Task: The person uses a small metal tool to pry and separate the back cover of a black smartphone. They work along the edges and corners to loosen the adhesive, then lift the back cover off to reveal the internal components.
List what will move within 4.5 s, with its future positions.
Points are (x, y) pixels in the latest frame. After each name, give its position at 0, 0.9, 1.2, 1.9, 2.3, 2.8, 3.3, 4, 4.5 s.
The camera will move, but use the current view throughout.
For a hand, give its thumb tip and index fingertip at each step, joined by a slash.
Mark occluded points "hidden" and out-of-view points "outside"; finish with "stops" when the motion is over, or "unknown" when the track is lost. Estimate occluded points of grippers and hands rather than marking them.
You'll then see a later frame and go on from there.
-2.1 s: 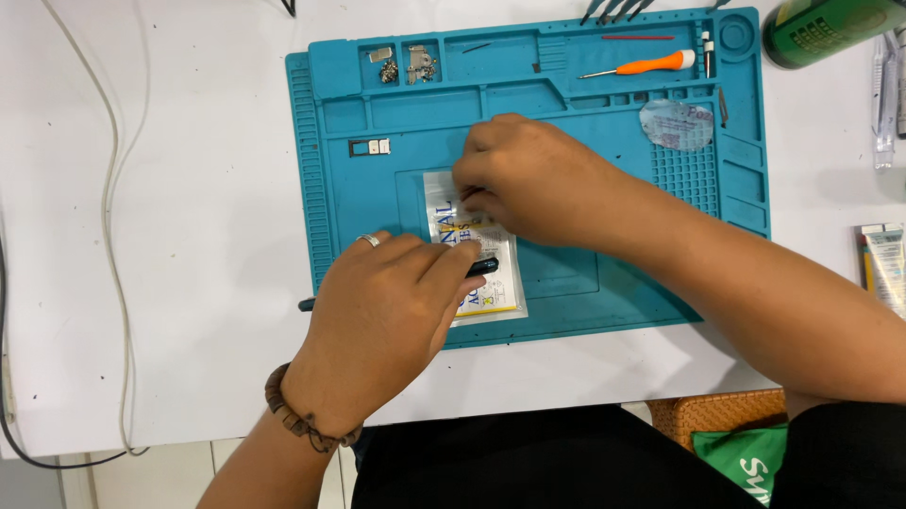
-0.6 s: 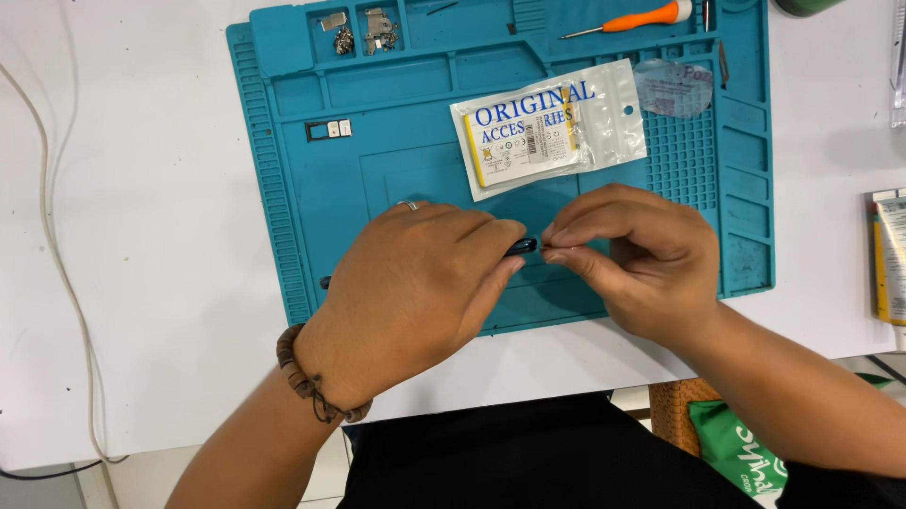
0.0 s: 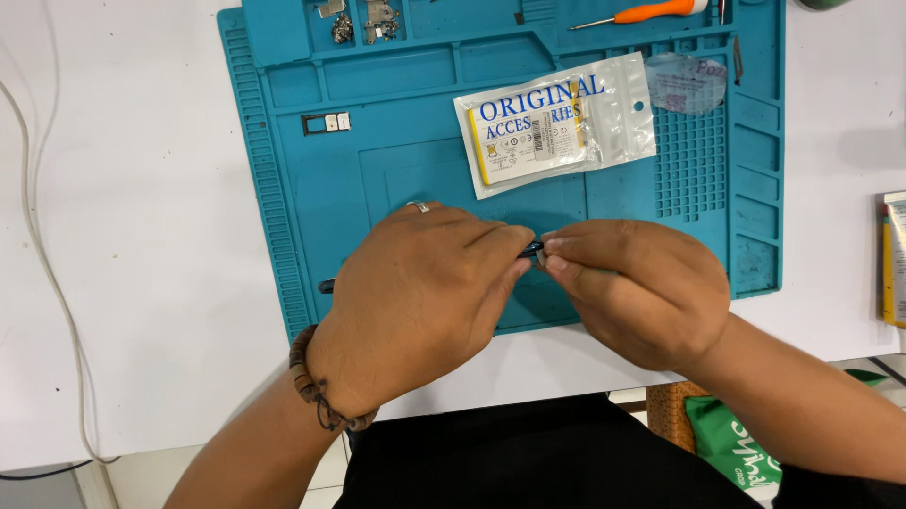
black smartphone: (433, 269) (431, 272) (432, 274) (441, 276) (432, 272) (409, 282) (388, 287) (423, 265) (438, 179)
small metal pry tool: (542, 259) (539, 260) (542, 262) (543, 263) (536, 260) (495, 277) hidden hidden (574, 219)
left hand: (526, 261)/(507, 267) (520, 267)/(506, 273) (523, 269)/(508, 278) (502, 276)/(492, 248) (420, 289)/(422, 261) (422, 298)/(424, 267) (412, 299)/(414, 268) (406, 269)/(413, 253) (301, 145)/(379, 99)
right hand: (554, 271)/(557, 268) (540, 279)/(547, 262) (557, 271)/(556, 265) (555, 273)/(554, 268) (549, 267)/(550, 270) (512, 280)/(505, 278) (431, 303)/(424, 306) (573, 208)/(564, 172) (505, 263)/(518, 141)

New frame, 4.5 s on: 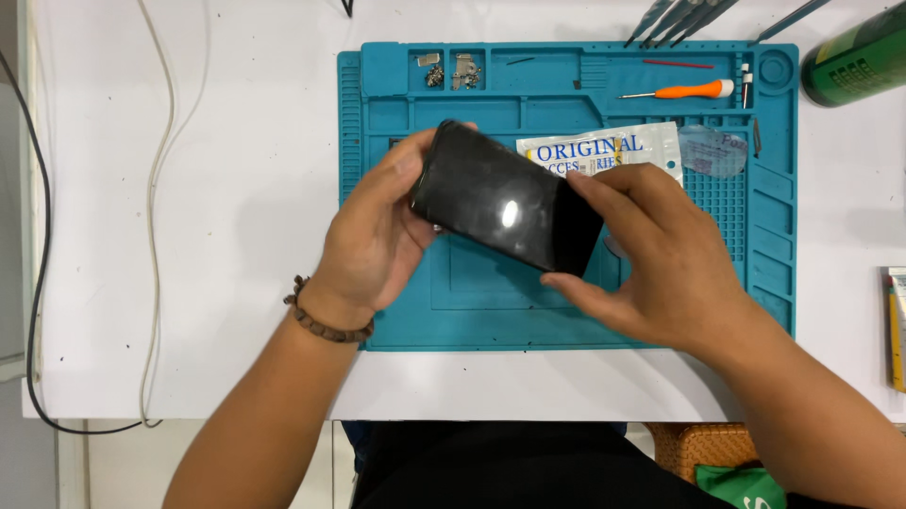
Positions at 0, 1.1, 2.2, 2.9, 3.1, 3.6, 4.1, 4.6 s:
black smartphone: (507, 199) (512, 208) (514, 194) (526, 175) (523, 175) (522, 171) (524, 178) (519, 249)
left hand: (414, 157)/(470, 133) (454, 224)/(471, 175) (517, 265)/(494, 172) (539, 276)/(529, 183) (541, 272)/(530, 179) (534, 272)/(516, 180) (546, 271)/(520, 187) (400, 161)/(502, 201)
right hand: (550, 280)/(574, 177) (538, 289)/(566, 186) (528, 280)/(567, 188) (537, 268)/(573, 178) (535, 265)/(570, 179) (526, 261)/(571, 172) (540, 264)/(575, 174) (564, 282)/(576, 198)

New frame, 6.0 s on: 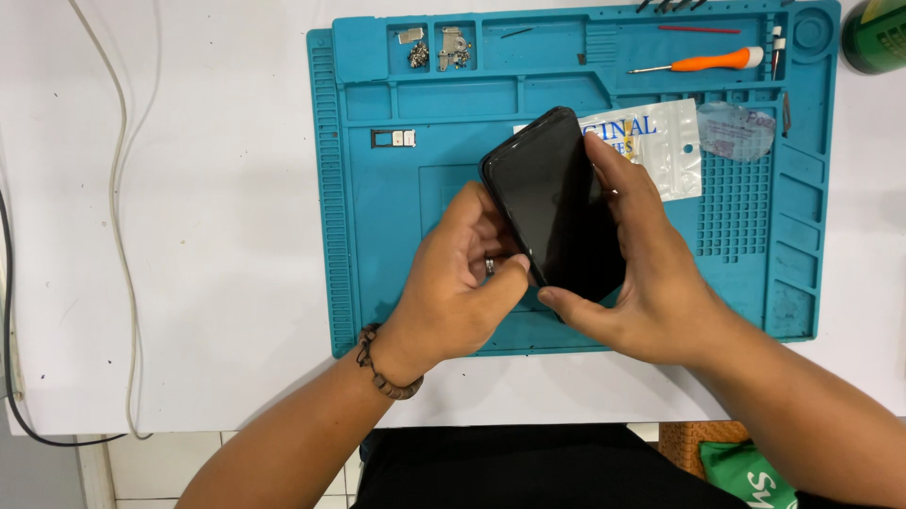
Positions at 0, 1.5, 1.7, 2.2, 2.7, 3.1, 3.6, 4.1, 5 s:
black smartphone: (556, 206) (565, 193) (579, 184) (559, 234) (563, 250) (570, 253) (574, 271) (553, 202) (548, 204)
left hand: (520, 261)/(527, 228) (545, 304)/(554, 236) (552, 303)/(568, 236) (452, 199)/(510, 159) (492, 216)/(538, 181) (493, 219)/(535, 181) (485, 207)/(549, 203) (542, 284)/(530, 160) (486, 229)/(483, 171)
right hand: (543, 289)/(594, 138) (527, 251)/(615, 124) (540, 246)/(622, 117) (549, 300)/(580, 173) (542, 305)/(569, 194) (553, 308)/(568, 196) (569, 306)/(567, 227) (619, 255)/(670, 113) (558, 297)/(592, 160)

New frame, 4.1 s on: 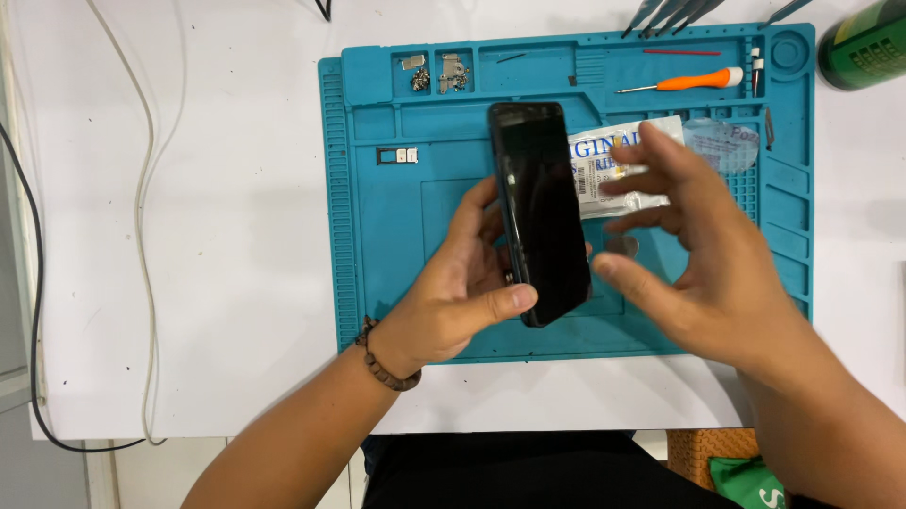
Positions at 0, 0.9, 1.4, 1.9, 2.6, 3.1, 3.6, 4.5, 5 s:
black smartphone: (541, 212) (539, 215) (528, 220) (524, 227) (525, 227) (530, 262) (531, 260) (580, 214) (592, 222)
left hand: (532, 287)/(521, 175) (481, 238)/(477, 185) (469, 233)/(476, 200) (458, 237)/(475, 208) (540, 293)/(492, 170) (557, 332)/(522, 167) (557, 325)/(509, 157) (568, 300)/(565, 235) (558, 293)/(576, 234)
right hand: (605, 261)/(645, 130) (551, 303)/(578, 173) (545, 298)/(575, 181) (542, 305)/(568, 190) (552, 306)/(562, 192) (568, 343)/(559, 217) (569, 343)/(557, 216) (591, 246)/(611, 130) (568, 255)/(629, 124)

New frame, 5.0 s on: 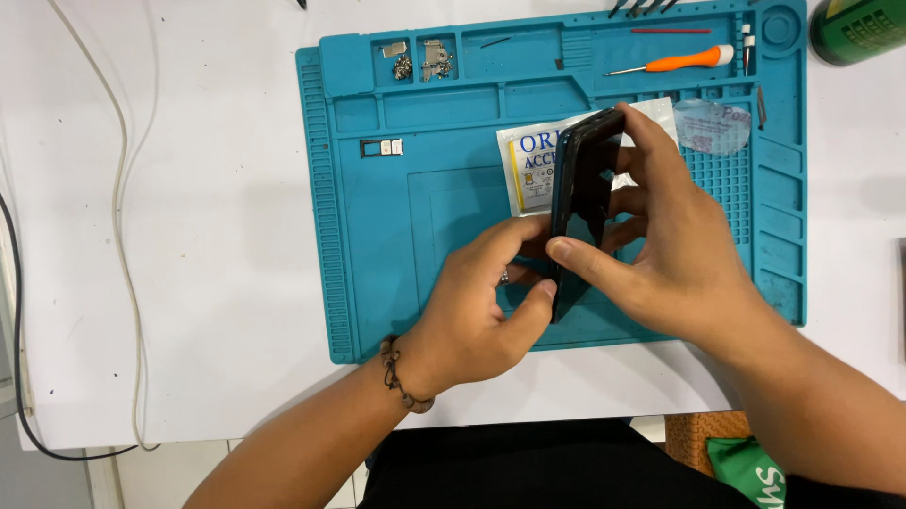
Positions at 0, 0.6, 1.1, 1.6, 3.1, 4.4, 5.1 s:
black smartphone: (582, 209) (565, 216) (556, 220) (565, 209) (596, 199) (606, 185) (616, 177)
left hand: (549, 284)/(566, 223) (529, 282)/(541, 267) (525, 273)/(516, 288) (528, 308)/(528, 297) (544, 314)/(559, 244) (544, 297)/(562, 235) (538, 283)/(555, 229)
right hand: (558, 244)/(617, 107) (534, 245)/(608, 111) (528, 253)/(601, 120) (530, 241)/(610, 114) (575, 201)/(643, 99) (601, 179)/(659, 101) (620, 168)/(672, 101)

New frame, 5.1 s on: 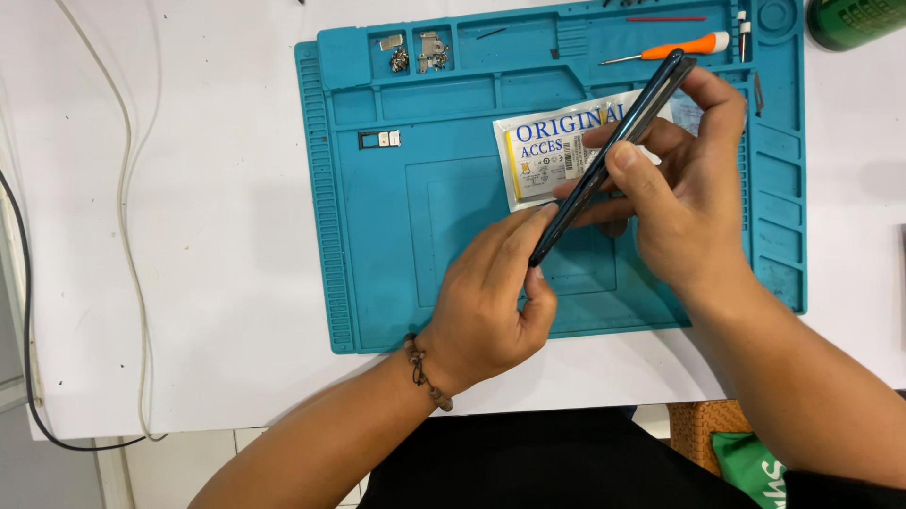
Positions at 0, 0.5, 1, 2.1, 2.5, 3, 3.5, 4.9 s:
black smartphone: (610, 160) (563, 191) (544, 215) (550, 202) (551, 199) (550, 197) (543, 191) (517, 176)
left hand: (535, 268)/(550, 213) (449, 247)/(493, 205) (467, 239)/(493, 193) (460, 245)/(488, 236) (456, 241)/(490, 220) (456, 240)/(490, 215) (449, 231)/(482, 185) (488, 223)/(461, 139)
right hand: (614, 151)/(666, 84) (580, 255)/(627, 68) (550, 274)/(555, 150) (548, 265)/(578, 141) (547, 262)/(578, 136) (543, 259)/(582, 134) (534, 253)/(581, 132) (511, 237)/(567, 134)

